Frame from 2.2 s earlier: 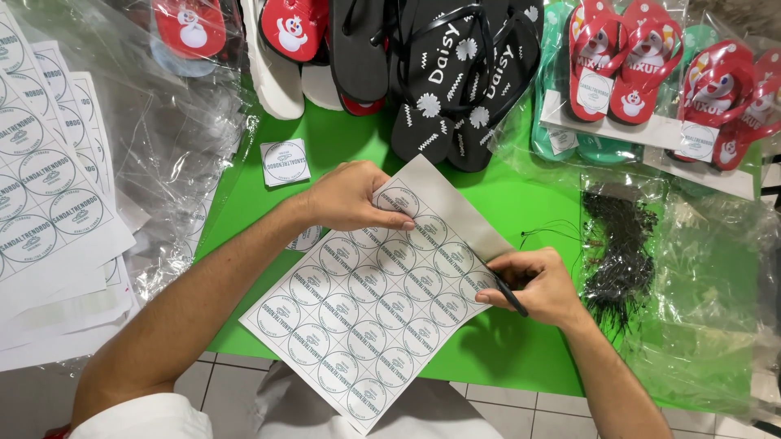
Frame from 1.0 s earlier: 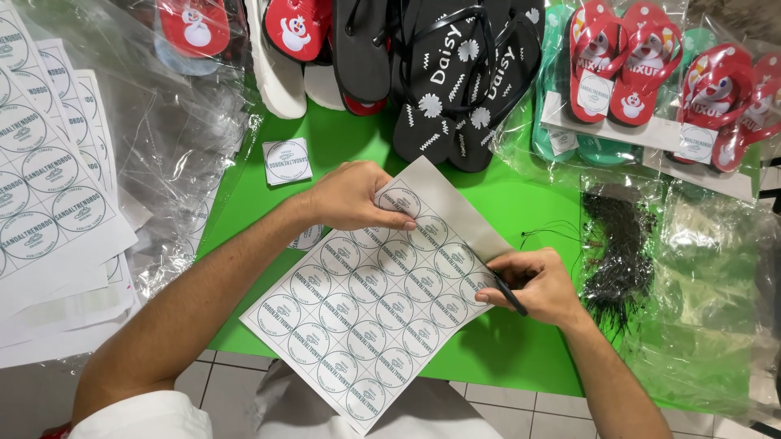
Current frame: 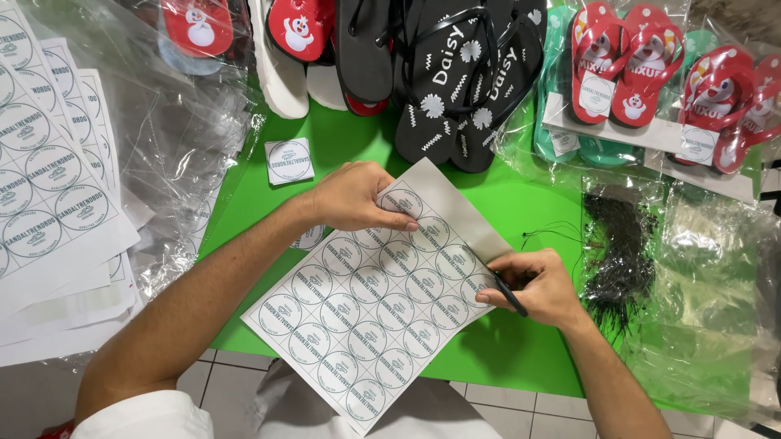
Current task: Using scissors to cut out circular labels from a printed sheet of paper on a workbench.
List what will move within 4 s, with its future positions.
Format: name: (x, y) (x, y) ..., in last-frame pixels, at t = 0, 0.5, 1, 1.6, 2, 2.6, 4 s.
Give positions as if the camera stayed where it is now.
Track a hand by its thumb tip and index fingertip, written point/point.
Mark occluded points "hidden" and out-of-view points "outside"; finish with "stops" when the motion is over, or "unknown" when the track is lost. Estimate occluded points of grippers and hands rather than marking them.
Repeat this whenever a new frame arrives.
left hand: (419, 225)/(389, 224) (419, 226)/(393, 223) (419, 226)/(395, 226) (421, 228)/(404, 227) stops

